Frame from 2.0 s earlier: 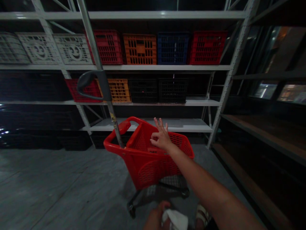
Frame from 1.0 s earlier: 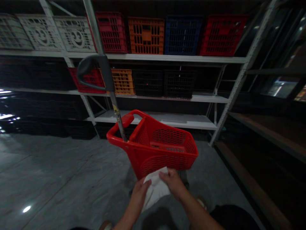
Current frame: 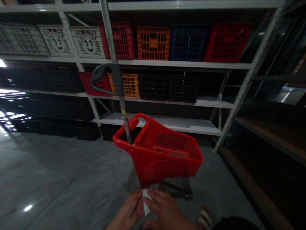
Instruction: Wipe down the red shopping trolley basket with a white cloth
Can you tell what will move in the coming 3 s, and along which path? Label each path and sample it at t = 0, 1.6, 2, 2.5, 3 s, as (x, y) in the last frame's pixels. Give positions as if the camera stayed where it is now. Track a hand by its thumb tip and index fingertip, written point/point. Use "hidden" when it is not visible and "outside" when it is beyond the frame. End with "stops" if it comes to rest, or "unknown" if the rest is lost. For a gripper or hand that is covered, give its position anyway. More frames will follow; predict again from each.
red shopping trolley: (161, 155) (158, 154) (159, 155) (155, 152) (151, 148)
white cloth: (147, 201) (148, 150) (145, 148) (179, 158) (163, 155)
left hand: (149, 195)/(150, 192) (134, 141)/(128, 142) (137, 141)/(131, 142) (128, 137)/(125, 137) (156, 152)/(145, 150)
right hand: (145, 229)/(142, 200) (152, 156)/(148, 147) (150, 152)/(146, 144) (185, 165)/(178, 155) (166, 161)/(162, 153)

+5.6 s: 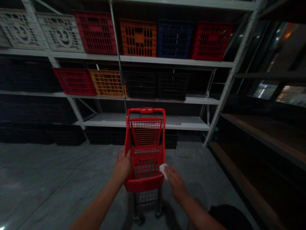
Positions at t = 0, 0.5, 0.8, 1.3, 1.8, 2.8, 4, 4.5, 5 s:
red shopping trolley: (146, 157) (145, 154) (144, 154) (144, 156) (139, 159) hidden (134, 160) (135, 158) (136, 155)
white cloth: (164, 170) (159, 162) (157, 171) (159, 151) (157, 150) (156, 147) (183, 122) (167, 139) (176, 142)
left hand: (131, 157)/(131, 150) (148, 169)/(144, 176) (147, 170)/(143, 177) (145, 174)/(140, 182) (133, 179)/(129, 188) unknown
right hand: (171, 176)/(165, 167) (164, 168)/(157, 163) (160, 180)/(154, 172) (161, 160)/(157, 153) (161, 158)/(154, 153) (156, 153)/(152, 149) (184, 127)/(179, 123) (171, 145)/(166, 138) (176, 148)/(178, 139)

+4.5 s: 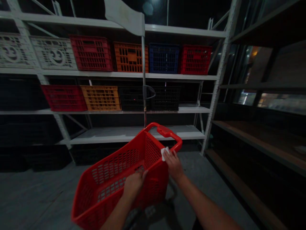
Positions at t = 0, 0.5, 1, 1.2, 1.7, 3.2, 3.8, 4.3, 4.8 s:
red shopping trolley: (130, 179) (131, 176) (132, 177) (131, 178) (132, 180) (121, 179) (120, 181) (122, 180) (119, 181)
white cloth: (164, 153) (174, 156) (170, 159) (176, 151) (183, 148) (154, 154) (157, 146) (157, 146) (155, 144)
left hand: (147, 171)/(142, 177) (148, 170)/(142, 176) (148, 170)/(143, 176) (149, 171)/(144, 176) (146, 174)/(141, 181) (146, 174)/(143, 183) (142, 178)/(140, 186) (136, 183)/(135, 193) (137, 184)/(136, 193)
right hand: (168, 160)/(163, 152) (174, 163)/(175, 153) (167, 165)/(172, 155) (172, 160)/(177, 152) (179, 154)/(184, 146) (160, 155)/(153, 153) (159, 149)/(154, 147) (159, 149)/(153, 147) (155, 142)/(156, 147)

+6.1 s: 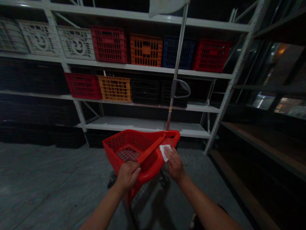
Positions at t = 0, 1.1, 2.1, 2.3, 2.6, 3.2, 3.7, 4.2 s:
red shopping trolley: (136, 160) (140, 158) (130, 161) (132, 160) (132, 160) (135, 159) (137, 159) (138, 157)
white cloth: (165, 151) (166, 142) (155, 146) (164, 145) (160, 143) (175, 133) (152, 154) (167, 138)
left hand: (140, 167)/(139, 174) (149, 166)/(145, 164) (127, 167)/(120, 162) (127, 167)/(120, 161) (127, 166)/(121, 160) (123, 165)/(119, 157) (124, 163)/(120, 156) (123, 158)/(118, 155)
right hand: (168, 159)/(164, 149) (167, 150)/(161, 145) (157, 148)/(155, 152) (168, 145)/(168, 149) (162, 143)/(162, 144) (178, 133)/(174, 132) (151, 165)/(144, 157) (170, 139)/(166, 136)

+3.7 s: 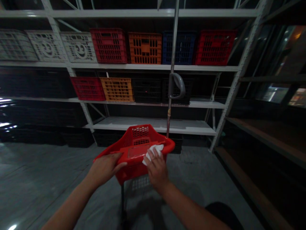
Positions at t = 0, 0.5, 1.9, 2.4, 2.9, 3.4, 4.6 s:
red shopping trolley: (139, 158) (139, 156) (135, 156) (141, 155) (148, 154) (150, 155) (153, 157)
white cloth: (153, 153) (169, 137) (156, 143) (154, 149) (152, 144) (151, 138) (164, 149)
left hand: (125, 163)/(122, 155) (125, 158)/(120, 154) (147, 166)/(143, 170) (146, 163)/(142, 168) (145, 160)/(142, 166) (145, 160)/(141, 167) (143, 156)/(142, 162)
right hand: (151, 164)/(144, 156) (171, 137)/(168, 134) (157, 143)/(152, 141) (168, 139)/(159, 142) (149, 137)/(148, 138) (150, 131)/(151, 132) (164, 152)/(164, 144)

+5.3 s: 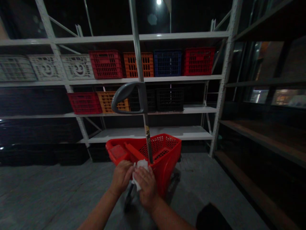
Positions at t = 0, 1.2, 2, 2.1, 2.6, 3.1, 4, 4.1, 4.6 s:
red shopping trolley: (151, 165) (146, 174) (140, 177) (140, 177) (140, 177) (141, 179) (147, 178) (148, 178) (150, 178)
white cloth: (140, 171) (137, 172) (121, 163) (120, 162) (118, 166) (127, 148) (156, 168) (138, 170) (157, 169)
left hand: (133, 167)/(135, 171) (109, 173)/(114, 173) (106, 177)/(101, 186) (105, 178)/(100, 186) (106, 180)/(102, 189) (107, 179)/(103, 189) (111, 172)/(105, 179) (112, 170)/(106, 177) (113, 168)/(108, 175)
right hand: (137, 188)/(133, 175) (138, 175)/(133, 167) (122, 171)/(113, 169) (123, 166)/(115, 165) (120, 174)/(112, 174) (124, 152)/(120, 148) (158, 181)/(150, 172) (142, 181)/(135, 173) (158, 180)/(151, 171)

